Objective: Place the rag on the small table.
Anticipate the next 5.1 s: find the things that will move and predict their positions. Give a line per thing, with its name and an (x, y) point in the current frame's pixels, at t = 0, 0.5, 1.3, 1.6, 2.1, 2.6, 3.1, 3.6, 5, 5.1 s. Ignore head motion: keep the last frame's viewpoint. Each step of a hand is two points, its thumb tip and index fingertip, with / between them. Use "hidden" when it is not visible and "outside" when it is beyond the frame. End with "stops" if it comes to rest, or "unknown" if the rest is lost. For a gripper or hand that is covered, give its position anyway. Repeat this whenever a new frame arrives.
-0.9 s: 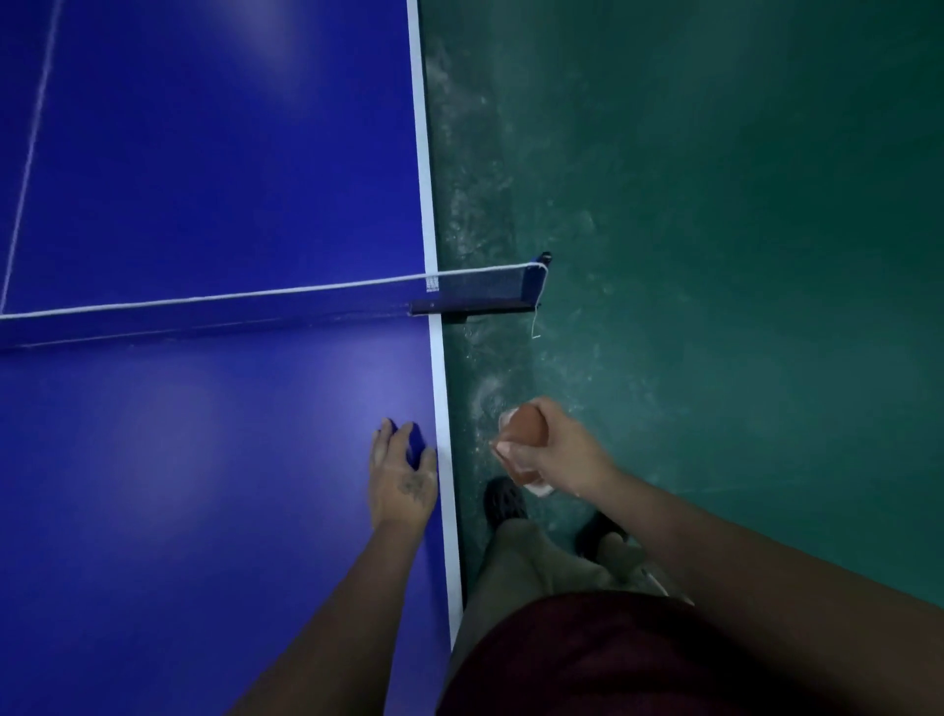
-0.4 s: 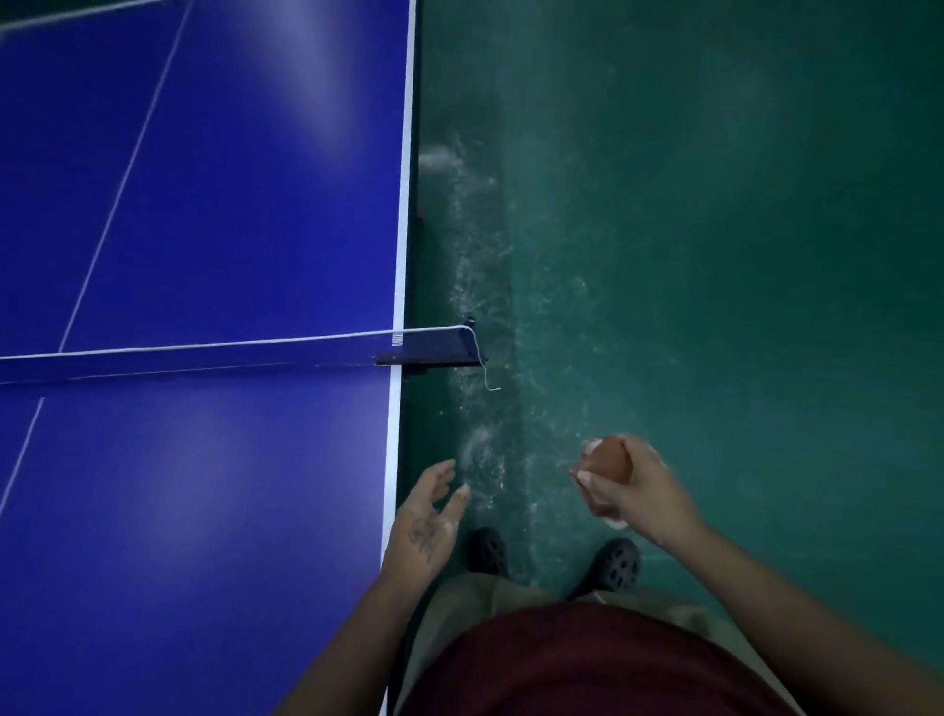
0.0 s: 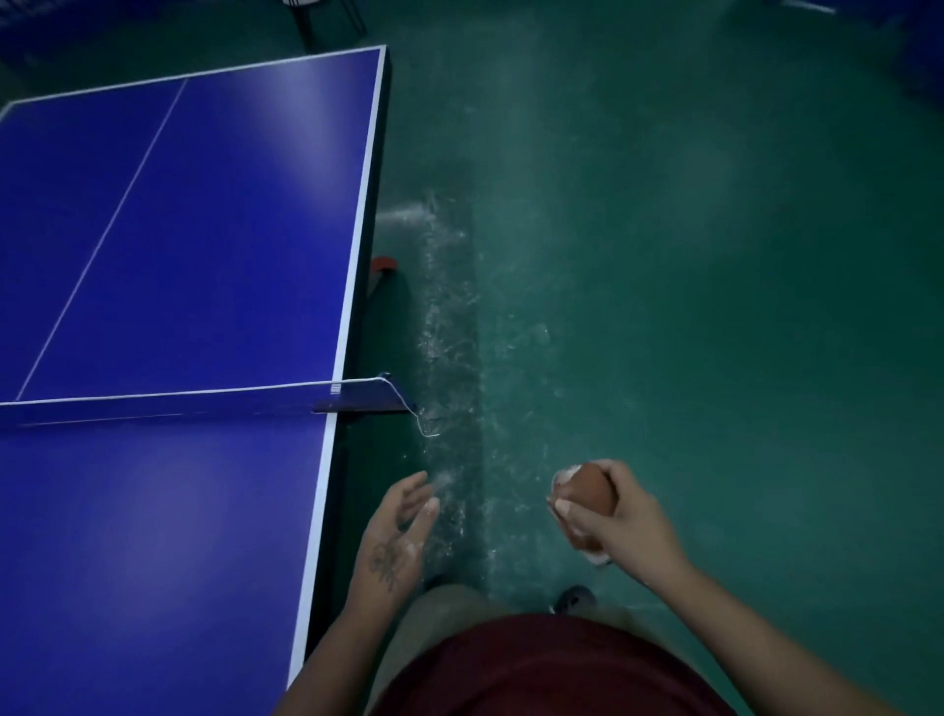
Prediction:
brown and white rag: (584, 505) (590, 434) (522, 269) (526, 221) (560, 156) (514, 81) (485, 14) outside outside outside
left hand: (434, 504)/(429, 475) (463, 433)/(456, 409) (431, 272)/(425, 258) (448, 234)/(440, 223) (476, 152)/(467, 144) (447, 82)/(441, 77) (422, 8)/(418, 13) outside outside outside
right hand: (556, 505)/(576, 478) (567, 435)/(585, 414) (505, 271)/(521, 253) (509, 222)/(524, 208) (549, 159)/(559, 147) (505, 85)/(513, 74) (475, 12)/(486, 17) outside outside outside

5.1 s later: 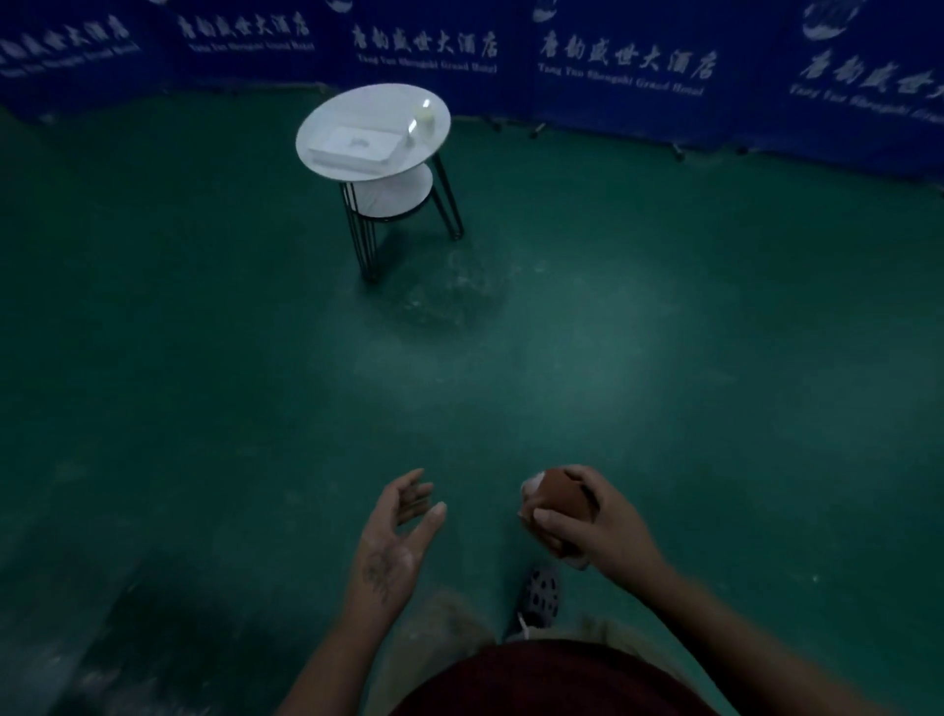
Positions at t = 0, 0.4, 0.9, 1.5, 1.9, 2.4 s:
brown and white rag: (558, 509) (481, 350) (374, 228) (346, 120) (335, 79) (325, 58)
left hand: (439, 511)/(424, 476) (384, 365)/(370, 344) (311, 240)/(303, 225) (281, 141)/(271, 126) (281, 103)/(273, 95) (261, 52)/(257, 47)
right hand: (538, 519)/(548, 483) (465, 358)/(475, 332) (360, 233)/(375, 219) (333, 122)/(345, 117) (330, 82)/(334, 77) (324, 62)/(326, 54)

